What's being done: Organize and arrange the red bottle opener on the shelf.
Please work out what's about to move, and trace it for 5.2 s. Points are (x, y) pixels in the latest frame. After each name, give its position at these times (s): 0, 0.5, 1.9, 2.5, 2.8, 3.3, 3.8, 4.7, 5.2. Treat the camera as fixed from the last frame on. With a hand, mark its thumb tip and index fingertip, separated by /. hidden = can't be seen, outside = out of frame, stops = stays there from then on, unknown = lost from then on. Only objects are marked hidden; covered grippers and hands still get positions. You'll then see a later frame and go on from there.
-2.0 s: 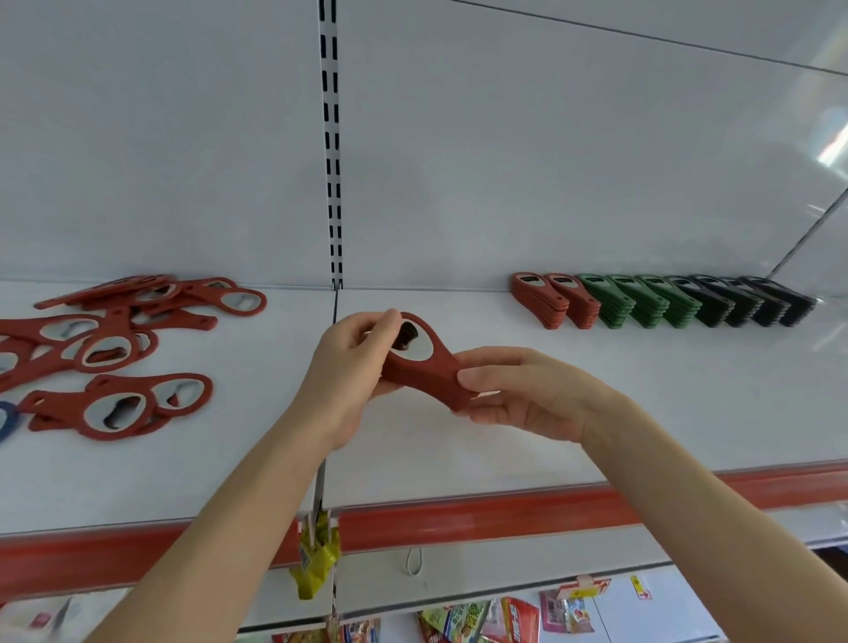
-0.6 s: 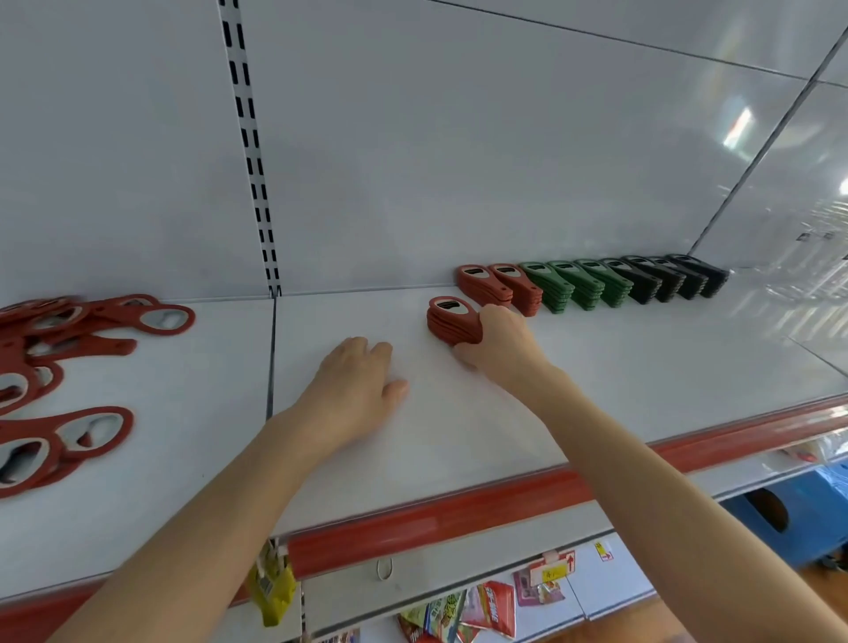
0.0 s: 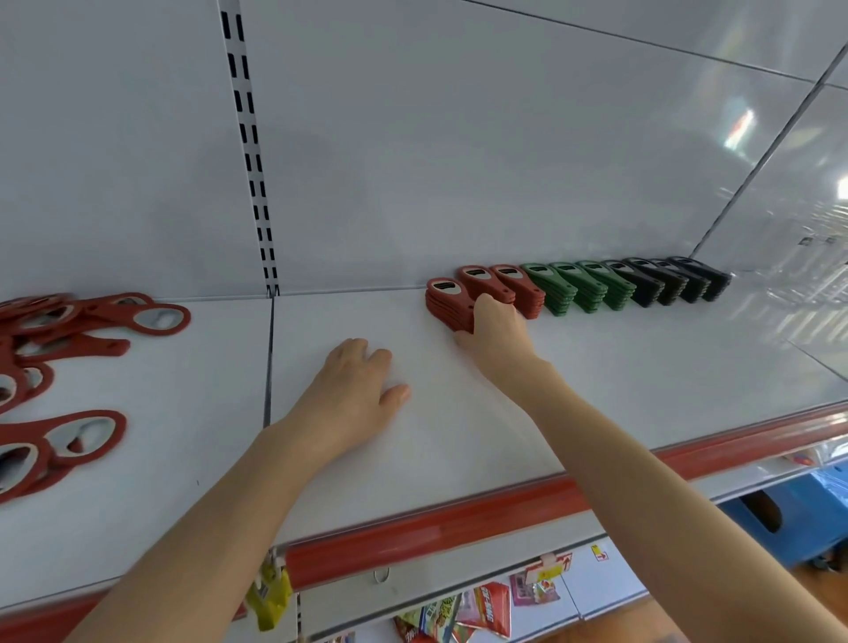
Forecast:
stack of red bottle openers: (452, 304) (450, 289) (452, 286) (453, 293) stops
red bottle opener: (57, 436) (57, 436) (57, 436) (57, 436) (48, 433) outside outside hidden hidden
red bottle opener: (11, 465) (11, 465) (11, 465) (11, 465) (11, 465) (11, 465) outside outside hidden
left hand: (407, 376)/(388, 349) (407, 376)/(390, 348) (407, 360)/(383, 343) outside outside outside outside outside outside
right hand: (469, 328)/(476, 320) (463, 310)/(473, 298) (451, 301)/(458, 302) (139, 352)/(151, 318) (14, 465)/(56, 405) outside (16, 429)/(20, 420) (34, 462)/(48, 424) outside

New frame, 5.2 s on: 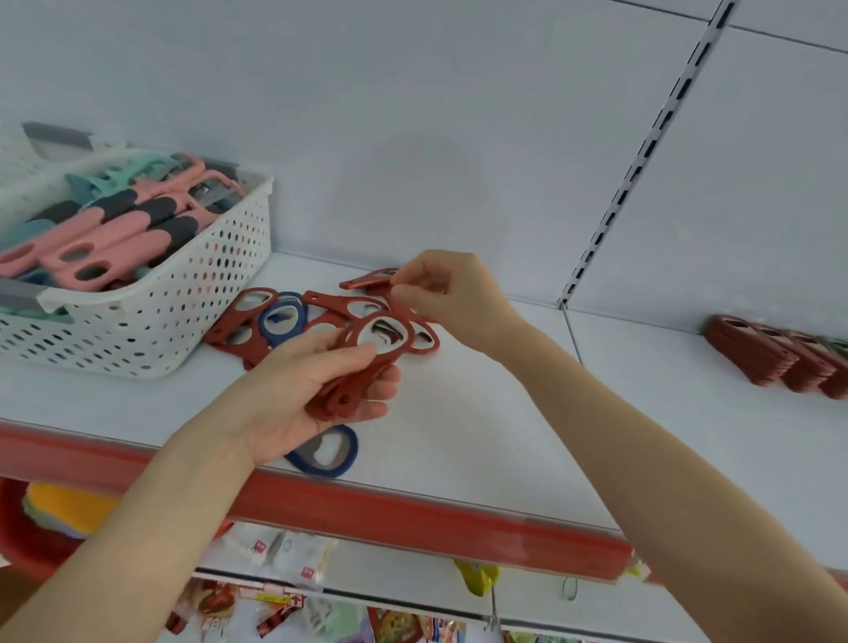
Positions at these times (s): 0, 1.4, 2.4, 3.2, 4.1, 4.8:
stack of red bottle openers: (360, 363) (293, 349) (277, 331) (290, 342) (401, 315) (660, 401)
red bottle opener: hidden (373, 331) (405, 322) (292, 329) hidden hidden
red bottle opener: hidden hidden (404, 284) (393, 288) (424, 307) hidden
left hand: (382, 350)/(400, 349) (321, 317)/(345, 281) (293, 283)/(308, 282) (308, 311)/(336, 304) (426, 296)/(421, 279) (662, 390)/(658, 369)
right hand: (391, 291)/(391, 291) (428, 293)/(423, 284) (433, 313)/(433, 295) (413, 275)/(409, 270) (403, 333)/(393, 318) (672, 427)/(647, 383)

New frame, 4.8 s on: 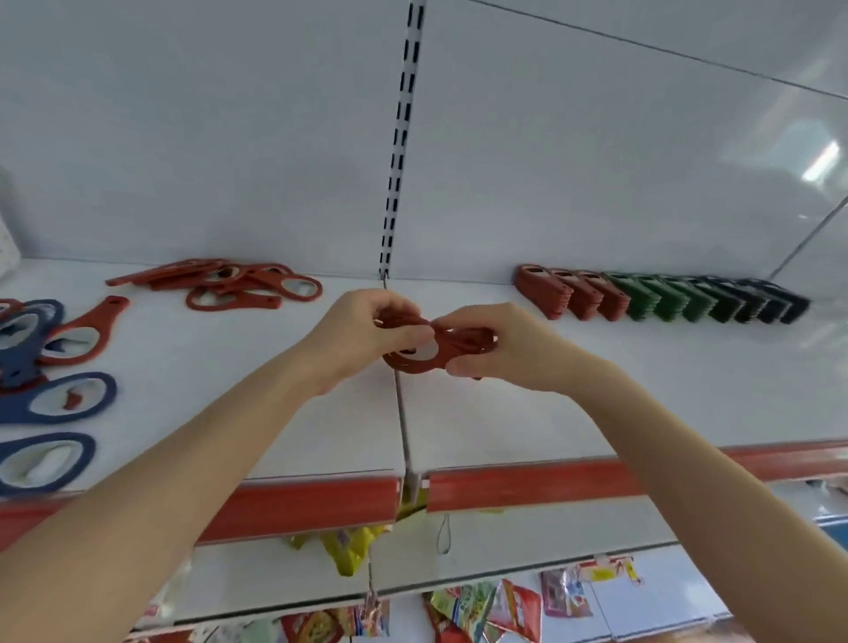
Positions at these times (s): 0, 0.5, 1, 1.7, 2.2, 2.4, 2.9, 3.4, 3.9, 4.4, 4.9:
stack of red bottle openers: (435, 345) (468, 364) (469, 369) (467, 367) (467, 332) (467, 333) (480, 323) (489, 314) (524, 303) (518, 313) (514, 299)
left hand: (432, 334)/(428, 316) (455, 345)/(445, 316) (459, 359)/(443, 315) (455, 358)/(448, 334) (448, 260)/(459, 278) (446, 266)/(463, 265) (462, 264)/(476, 259) (476, 255)/(487, 254) (459, 292)/(463, 285) (453, 352)/(447, 322) (454, 352)/(446, 323)
right hand: (448, 367)/(425, 331) (479, 392)/(480, 333) (487, 394)/(474, 345) (482, 386)/(471, 360) (498, 332)/(468, 338) (494, 329)/(462, 340) (467, 340)/(479, 313) (472, 336)/(494, 299) (518, 324)/(529, 295) (525, 331)/(530, 305) (534, 319)/(529, 300)

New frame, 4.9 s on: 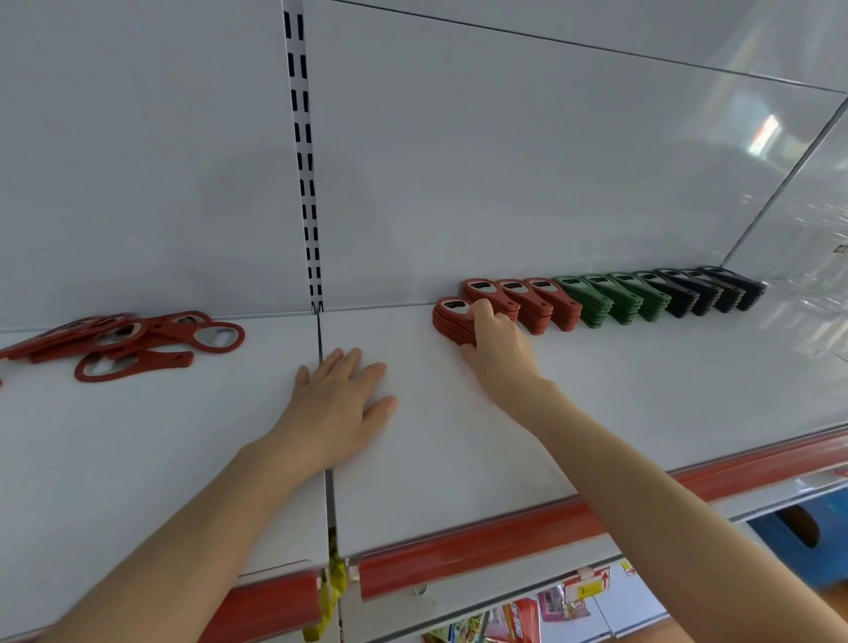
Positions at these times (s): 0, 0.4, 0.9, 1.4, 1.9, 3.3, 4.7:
right hand: (480, 341)/(474, 320) (472, 323)/(469, 297) (471, 313)/(467, 309) (471, 323)/(469, 302) (472, 327)/(471, 300) (472, 313)/(471, 311) (472, 309)/(484, 319)

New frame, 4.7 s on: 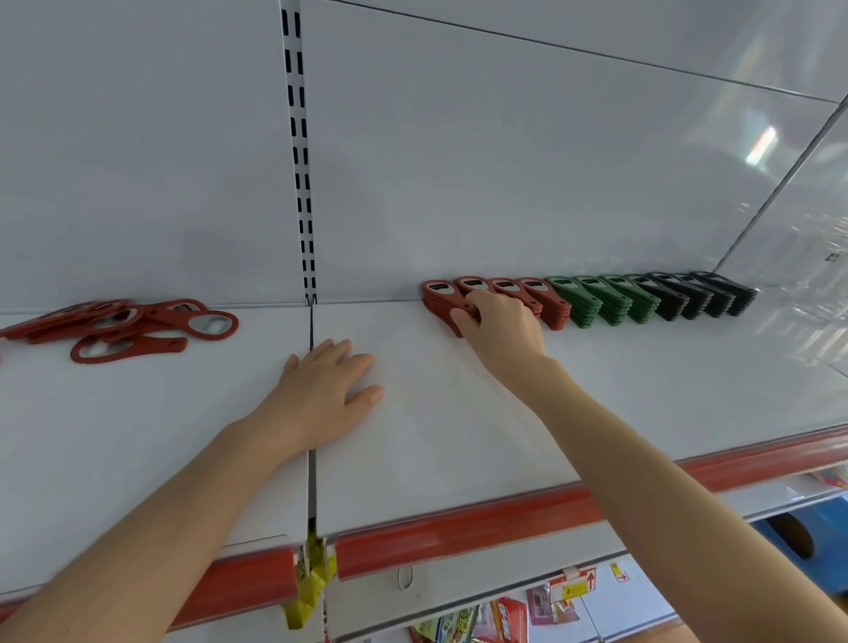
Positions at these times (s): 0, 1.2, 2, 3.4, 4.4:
stack of red bottle openers: (445, 304) (383, 310) stops
red bottle opener: hidden hidden hidden outside (17, 379)
left hand: (380, 381)/(373, 354) outside outside outside outside
right hand: (461, 304)/(473, 314) (180, 327)/(196, 321) (138, 334)/(174, 315) outside outside/(67, 379)

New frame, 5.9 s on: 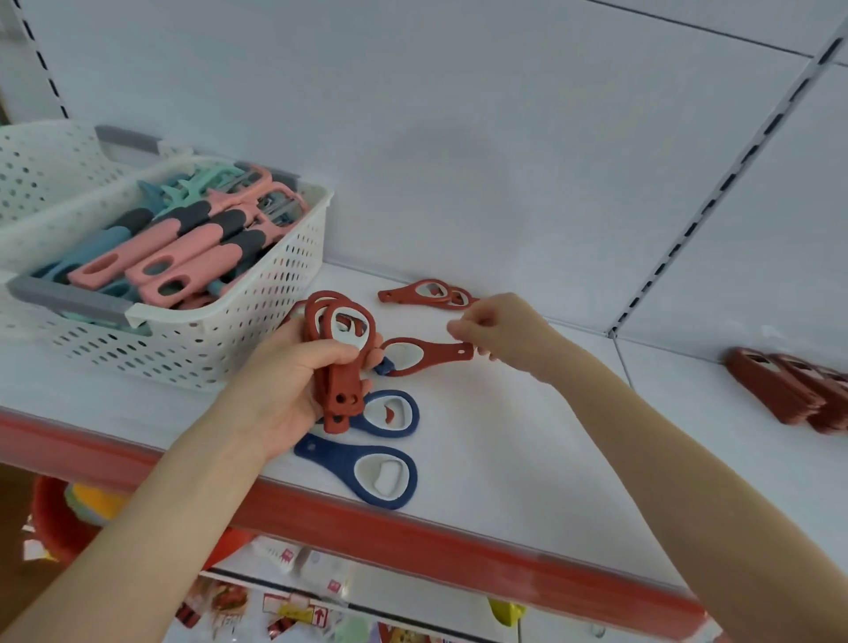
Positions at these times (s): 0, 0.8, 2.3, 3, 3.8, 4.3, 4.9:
stack of red bottle openers: (339, 358) (358, 347) (376, 350) (374, 349) (446, 357) (562, 420) (578, 433)
red bottle opener: (421, 354) (389, 339) (385, 346) hidden hidden hidden hidden
red bottle opener: (416, 293) (416, 293) (453, 299) (384, 343) hidden hidden hidden
red bottle opener: (452, 300) (452, 300) (452, 300) (469, 312) (451, 341) hidden hidden
left hand: (363, 351)/(376, 316) (373, 303)/(370, 292) (383, 299)/(387, 295) (386, 310)/(380, 292) (464, 318)/(454, 304) (565, 438)/(558, 353) (565, 433)/(556, 367)
right hand: (446, 326)/(461, 346) (383, 338)/(394, 350) (466, 332)/(462, 334) (473, 334)/(483, 324) (461, 370)/(434, 364) (581, 449)/(566, 409) (597, 464)/(588, 391)

